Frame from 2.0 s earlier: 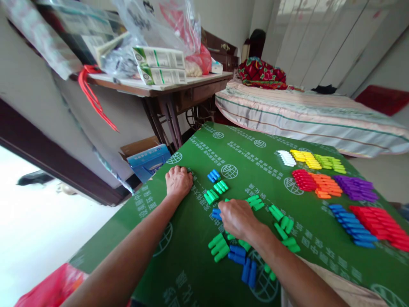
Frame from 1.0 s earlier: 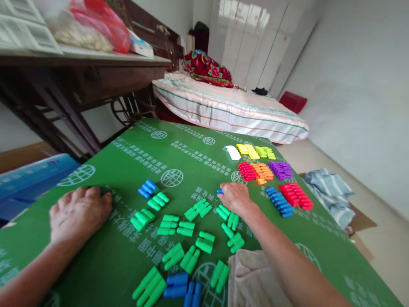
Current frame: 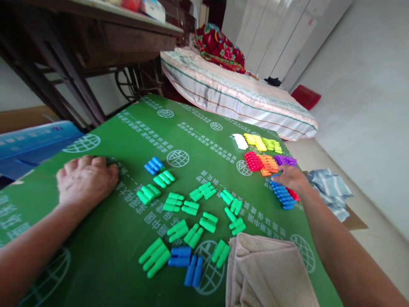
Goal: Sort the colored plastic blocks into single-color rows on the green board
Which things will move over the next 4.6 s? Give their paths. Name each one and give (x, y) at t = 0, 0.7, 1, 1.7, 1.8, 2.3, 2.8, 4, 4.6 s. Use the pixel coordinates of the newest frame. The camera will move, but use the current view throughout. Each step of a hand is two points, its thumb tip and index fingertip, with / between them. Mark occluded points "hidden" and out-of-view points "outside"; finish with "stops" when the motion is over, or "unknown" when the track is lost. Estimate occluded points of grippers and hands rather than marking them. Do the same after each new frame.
blue plastic block: (194, 270) (194, 270) (194, 270) (194, 270) (194, 270) (192, 278) (195, 266) (190, 261) (193, 274)

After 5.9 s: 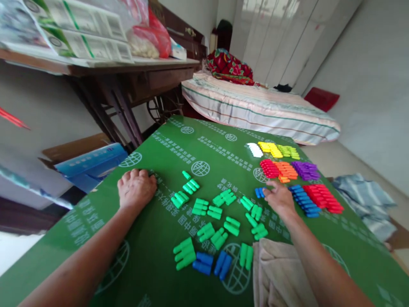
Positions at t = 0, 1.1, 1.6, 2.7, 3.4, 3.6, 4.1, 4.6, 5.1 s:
blue plastic block: (261, 193) (296, 183) (295, 188) stops
blue plastic block: (223, 264) (223, 264) (223, 264) (223, 264) (223, 264) (223, 264) (223, 264) (222, 263) (231, 255)
right hand: (263, 189)/(263, 184) (297, 188)/(304, 177) (302, 189)/(311, 179) (302, 190)/(311, 180) (315, 185)/(321, 180) (320, 185)/(319, 184) (284, 220)/(283, 216) (224, 277)/(223, 272) (236, 265)/(233, 257)

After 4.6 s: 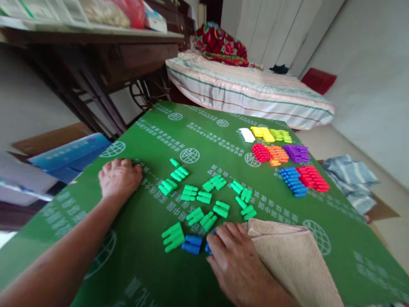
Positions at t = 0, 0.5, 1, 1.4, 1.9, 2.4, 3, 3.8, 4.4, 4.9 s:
blue plastic block: (210, 244) (219, 237) (304, 178) (300, 179) (299, 178) (292, 178) hidden hidden hidden hidden
blue plastic block: (192, 245) (192, 245) (192, 245) (192, 245) (192, 245) (192, 245) (192, 245) (243, 204) (300, 173) (299, 174)
right hand: (212, 256)/(211, 251) (223, 245)/(220, 238) (302, 180)/(310, 167) (299, 181)/(306, 168) (297, 180)/(305, 167) (316, 172)/(320, 167) (236, 223)/(232, 219) (246, 210)/(243, 207) (303, 174)/(295, 168) (304, 176)/(295, 171)

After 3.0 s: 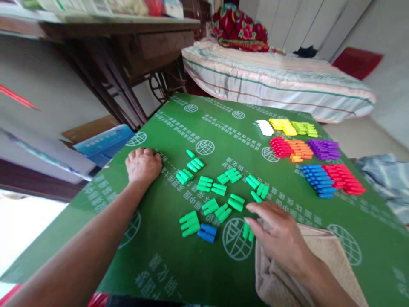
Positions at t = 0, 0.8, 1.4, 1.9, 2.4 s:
blue plastic block: (207, 233) (258, 199) (324, 170) stops
right hand: (250, 217)/(246, 212) (261, 205)/(257, 202) (327, 172)/(319, 165) (329, 174)/(318, 167) (333, 171)/(319, 167)

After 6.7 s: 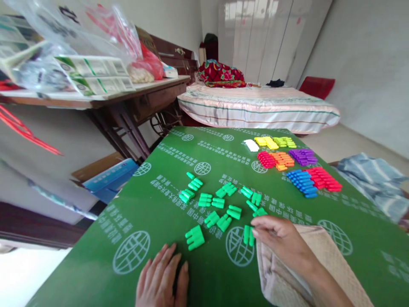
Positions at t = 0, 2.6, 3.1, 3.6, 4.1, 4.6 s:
green plastic block: (234, 211) (274, 174) (275, 176) (276, 177) (274, 178) (271, 179)
right hand: (253, 231)/(248, 229) (277, 180)/(269, 173) (279, 181)/(271, 174) (280, 183)/(275, 172) unknown

